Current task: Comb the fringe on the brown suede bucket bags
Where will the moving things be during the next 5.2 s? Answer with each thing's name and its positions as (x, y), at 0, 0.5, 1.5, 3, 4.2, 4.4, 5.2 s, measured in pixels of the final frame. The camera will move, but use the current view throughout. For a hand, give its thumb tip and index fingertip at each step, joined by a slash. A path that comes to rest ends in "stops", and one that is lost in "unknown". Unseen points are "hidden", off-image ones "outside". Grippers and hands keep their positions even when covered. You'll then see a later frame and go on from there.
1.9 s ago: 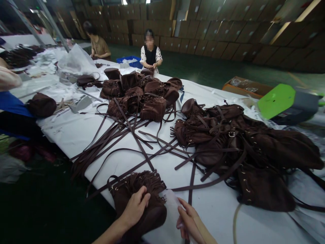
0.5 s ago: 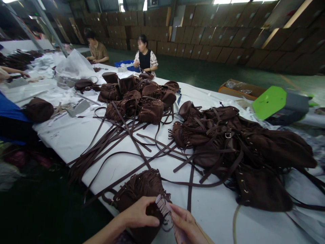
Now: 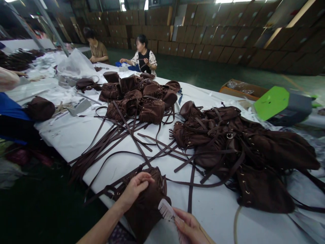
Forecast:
brown suede fringed bucket bag: (144, 203) (142, 206) (146, 204) (150, 201) (153, 204) (152, 205) (160, 213)
pale plastic comb: (171, 217) outside (177, 192) (168, 213) (174, 207) (176, 214) (183, 240)
left hand: (150, 182)/(151, 178) (144, 199)/(144, 209) (154, 226)/(157, 206) (167, 196)/(173, 197) (174, 198)/(173, 203) (160, 181)/(158, 189) (174, 224)/(167, 236)
right hand: (176, 222)/(163, 211) (192, 240)/(176, 239) (189, 207)/(182, 190) (166, 209)/(161, 196) (181, 206)/(172, 199) unknown

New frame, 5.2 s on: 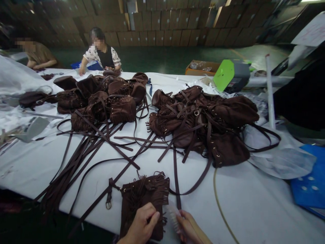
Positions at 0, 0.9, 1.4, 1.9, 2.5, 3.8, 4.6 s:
brown suede fringed bucket bag: (144, 207) (147, 204) (142, 203) (144, 200) (156, 193) (144, 197) (121, 206)
pale plastic comb: (174, 218) (167, 194) (174, 231) (157, 184) (165, 183) (193, 188) (141, 182)
left hand: (158, 211)/(154, 224) (163, 201)/(165, 189) (148, 184)/(151, 184) (164, 191)/(164, 191) (161, 192)/(164, 170) (147, 169)/(146, 166) (117, 186)/(121, 187)
right hand: (172, 211)/(174, 217) (168, 196)/(164, 197) (186, 218)/(176, 214) (158, 186)/(156, 186) (164, 181)/(159, 173) (191, 190)/(189, 193) (145, 192)/(141, 182)

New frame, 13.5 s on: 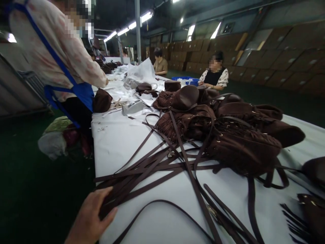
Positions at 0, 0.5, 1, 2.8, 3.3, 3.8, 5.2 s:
bunch of long brown straps: (140, 173) (126, 157) (109, 172) stops
left hand: (109, 209)/(110, 189) (117, 163)/(125, 154) outside unknown

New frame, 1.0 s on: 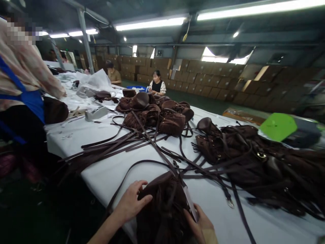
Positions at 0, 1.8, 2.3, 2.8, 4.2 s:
brown suede fringed bucket bag: (162, 211) (163, 220) (162, 228) (170, 242) outside
pale plastic comb: (190, 204) (188, 200) (188, 202) (202, 214) outside
right hand: (186, 205)/(188, 202) (183, 209)/(180, 198) (183, 212)/(180, 199) (194, 227)/(190, 212) outside

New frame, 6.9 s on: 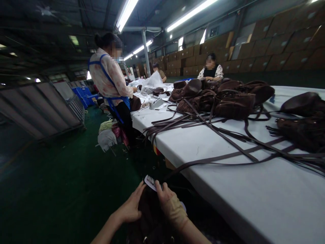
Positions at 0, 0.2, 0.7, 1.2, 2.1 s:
brown suede fringed bucket bag: (155, 218) (154, 220) (140, 230) (146, 229) (148, 221)
pale plastic comb: (153, 185) (152, 182) (175, 191) (197, 199) (163, 208)
left hand: (141, 212)/(146, 183) (160, 195)/(164, 187) (163, 201)/(163, 209) (147, 194)/(146, 204) (135, 204)/(133, 205)

